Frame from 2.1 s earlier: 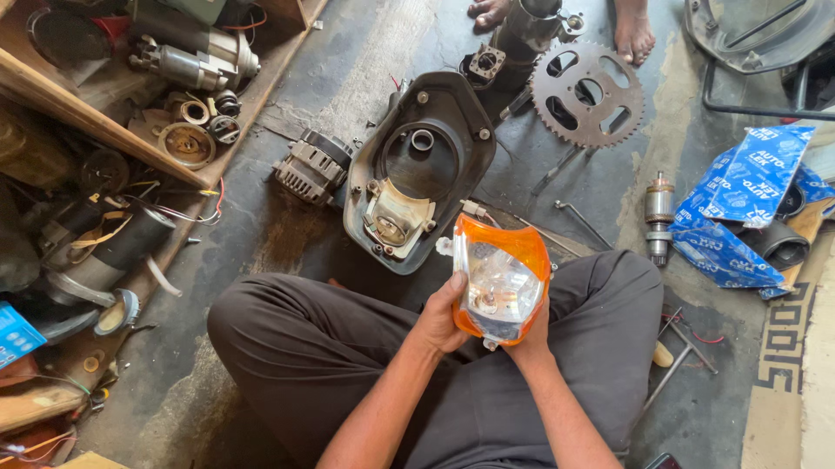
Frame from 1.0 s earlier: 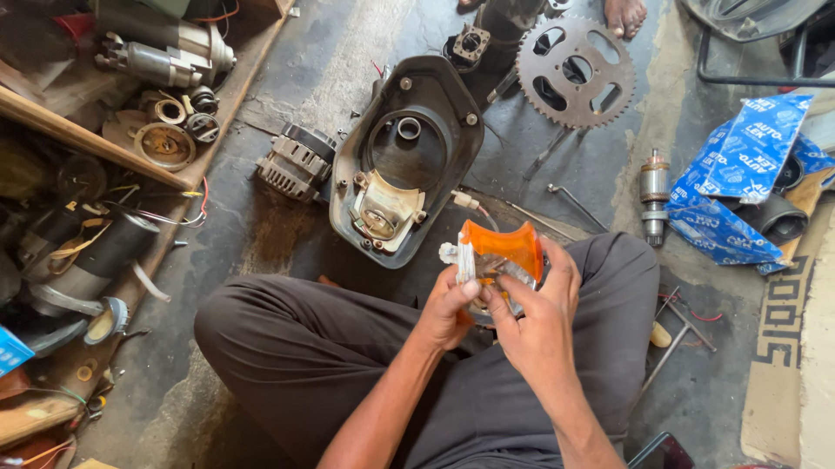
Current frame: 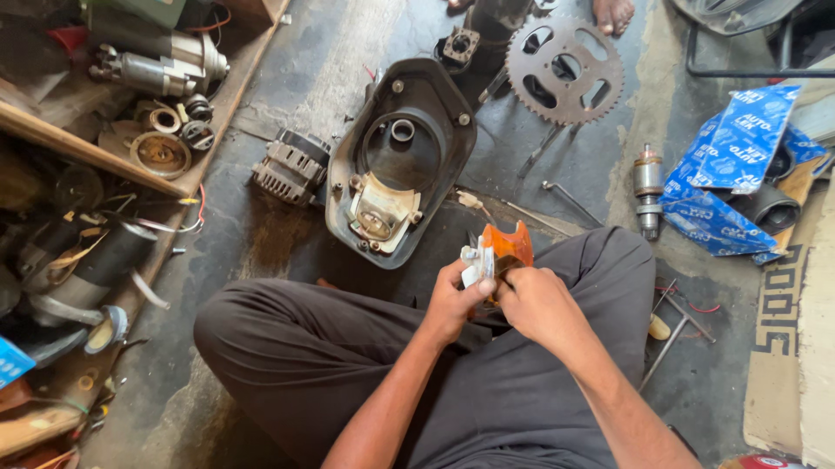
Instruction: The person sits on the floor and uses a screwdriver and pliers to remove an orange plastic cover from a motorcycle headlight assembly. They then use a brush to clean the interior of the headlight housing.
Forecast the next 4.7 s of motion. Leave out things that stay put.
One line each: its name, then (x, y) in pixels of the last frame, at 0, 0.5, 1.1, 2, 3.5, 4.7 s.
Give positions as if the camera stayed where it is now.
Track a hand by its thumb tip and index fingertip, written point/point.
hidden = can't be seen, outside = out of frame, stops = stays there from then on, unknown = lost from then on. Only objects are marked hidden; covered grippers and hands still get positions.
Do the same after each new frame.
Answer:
motorcycle headlight assembly with orange rim: (500, 263) (502, 264) (484, 253) (506, 295) (458, 258) (467, 261)
curved orange plastic cover piece: (508, 242) (511, 241) (490, 226) (520, 282) (463, 218) (466, 226)
red-handled needle-nose pliers: hidden hidden hidden (483, 242) hidden (538, 269)
left hand: (491, 282)/(496, 267) (496, 275)/(497, 269) (470, 258)/(483, 250) (449, 313)/(493, 255) (437, 253)/(438, 232) (475, 261)/(477, 252)
right hand: (499, 283)/(508, 291) (498, 277)/(499, 293) (494, 259)/(492, 275) (655, 249)/(673, 238) (485, 262)/(489, 246) (537, 285)/(545, 258)

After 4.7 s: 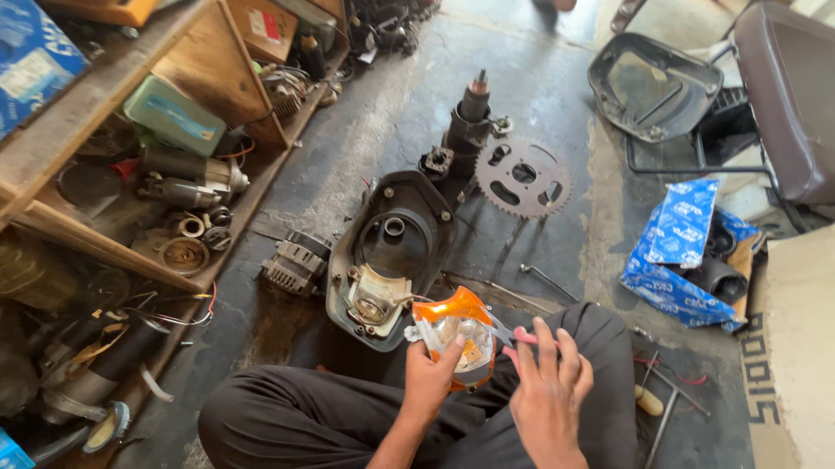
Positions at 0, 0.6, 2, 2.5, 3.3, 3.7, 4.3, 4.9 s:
motorcycle headlight assembly with orange rim: (455, 340) (456, 366) (468, 374) (471, 370) (480, 390) (463, 372) stops
curved orange plastic cover piece: (453, 307) (444, 321) (511, 282) (442, 321) stops
red-handled needle-nose pliers: (517, 343) (508, 355) (560, 352) (532, 366) (540, 368) (547, 371) (553, 379) (533, 383)
left hand: (462, 339)/(463, 331) (457, 361)/(457, 340) (457, 370)/(462, 350) (482, 371)/(480, 348) (458, 388)/(474, 370) (441, 387)/(463, 337) (437, 391)/(450, 348) (445, 404)/(453, 357)
right hand: (518, 358)/(522, 333) (507, 367)/(520, 367) (557, 370)/(544, 340) (555, 400)/(532, 368) (564, 395)/(539, 368) (570, 407)/(548, 374) (571, 410)/(549, 381) (538, 397)/(536, 382)

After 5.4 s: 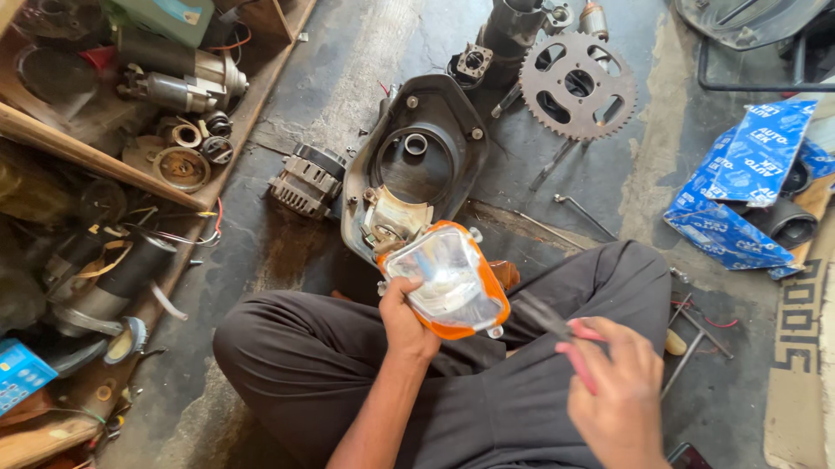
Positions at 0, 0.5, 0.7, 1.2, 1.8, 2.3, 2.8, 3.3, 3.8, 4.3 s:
motorcycle headlight assembly with orange rim: (445, 281) (448, 284) (449, 280) (474, 289) (475, 300) (506, 341) (509, 305) (508, 249) (499, 254) (480, 243)
red-handled needle-nose pliers: (569, 341) (543, 328) (534, 346) (535, 356) (540, 357) (536, 373) (547, 350) (545, 301) (538, 306) (557, 311)
left hand: (414, 281)/(425, 253) (417, 272)/(433, 254) (412, 259)/(432, 244) (458, 275)/(461, 256) (451, 258)/(466, 255) (508, 296)/(517, 297) (479, 248)/(491, 246) (500, 217)/(528, 208) (485, 220)/(509, 211) (448, 203)/(486, 194)
right hand: (581, 367)/(566, 342) (556, 361)/(538, 329) (551, 368)/(535, 348) (561, 385)/(532, 357) (568, 393)/(540, 370) (549, 387)/(536, 375) (556, 371)/(546, 360) (559, 320)/(552, 309) (548, 321)/(546, 316) (568, 332)/(563, 322)

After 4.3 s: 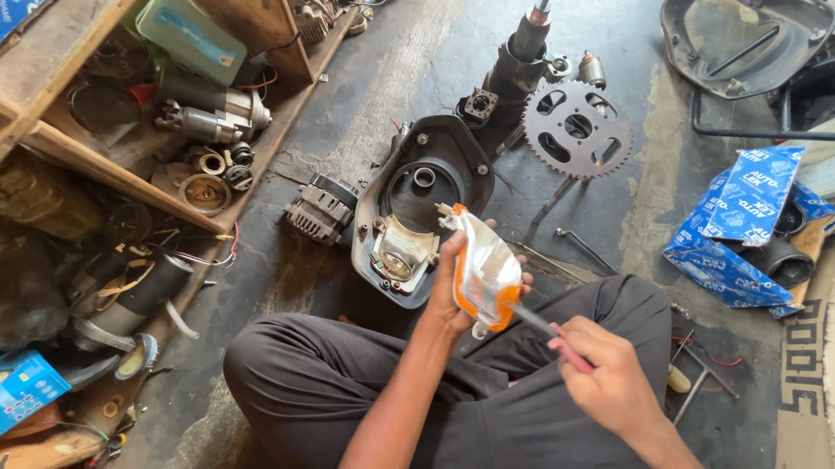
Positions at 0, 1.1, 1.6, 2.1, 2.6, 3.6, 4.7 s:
motorcycle headlight assembly with orange rim: (484, 272) (466, 277) (461, 278) (457, 277) (460, 276) (474, 200) (521, 314)
red-handled needle-nose pliers: (556, 337) (543, 339) (538, 338) (544, 287) (508, 282) stops
long red-handled screwdriver: (551, 263) (551, 263) (551, 263) (551, 263) (541, 277) (520, 307) (595, 360)
left hand: (455, 233)/(491, 226) (458, 281)/(446, 220) (461, 293)/(436, 226) (425, 268)/(460, 228) (414, 259)/(465, 236) (422, 198)/(478, 182) (512, 344)/(537, 317)
right hand: (569, 361)/(563, 351) (552, 373)/(539, 347) (539, 353)/(539, 352) (523, 312)/(537, 296) (659, 309)/(642, 287) (528, 366)/(519, 362) (595, 380)/(598, 337)

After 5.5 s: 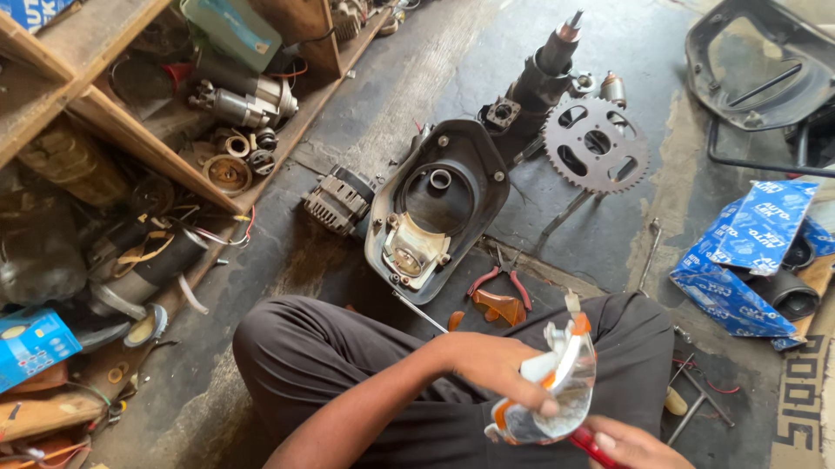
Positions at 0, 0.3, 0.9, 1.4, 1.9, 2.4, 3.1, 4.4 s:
motorcycle headlight assembly with orange rim: (551, 387) (540, 386) (537, 334) (463, 208) (458, 230) (455, 241) (426, 239) (498, 297)
long red-handled screwdriver: (574, 434) (546, 420) (528, 372) (512, 327) (511, 373) (523, 376) (575, 361) (614, 365)
left hand: (549, 417)/(552, 396) (540, 408)/(544, 394) (515, 354)/(536, 353) (415, 203)/(475, 190) (416, 232)/(468, 220) (409, 247)/(461, 224) (422, 260)/(417, 218) (519, 288)/(510, 268)
right hand: (595, 431)/(558, 421) (545, 410)/(524, 386) (454, 287)/(444, 256) (465, 323)/(458, 288) (503, 426)/(492, 389) (525, 437)/(515, 400) (580, 440)/(585, 386) (660, 415)/(658, 393)

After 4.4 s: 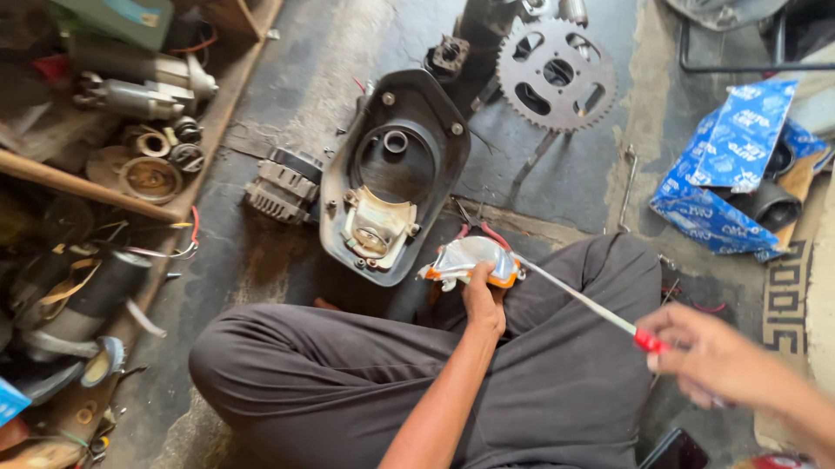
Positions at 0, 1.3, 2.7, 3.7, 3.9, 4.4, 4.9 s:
motorcycle headlight assembly with orange rim: (472, 263) (452, 239) (456, 270) (458, 254) (458, 255) (506, 292) (488, 321)
long red-handled screwdriver: (600, 310) (576, 346) (447, 222) stops
small metal blade tool: hidden hidden hidden (535, 293) (545, 302) (542, 274) (538, 251)
left hand: (493, 252)/(481, 229) (456, 261)/(447, 230) (452, 281)/(446, 257) (494, 285)/(477, 255) (495, 288)/(473, 252) (518, 365)/(497, 300) (475, 320)/(471, 273)
right hand: (650, 356)/(646, 332) (602, 379)/(599, 364) (656, 258)/(657, 246) (522, 293)/(516, 266) (532, 298)/(529, 270) (539, 285)/(534, 255) (528, 269)/(519, 240)

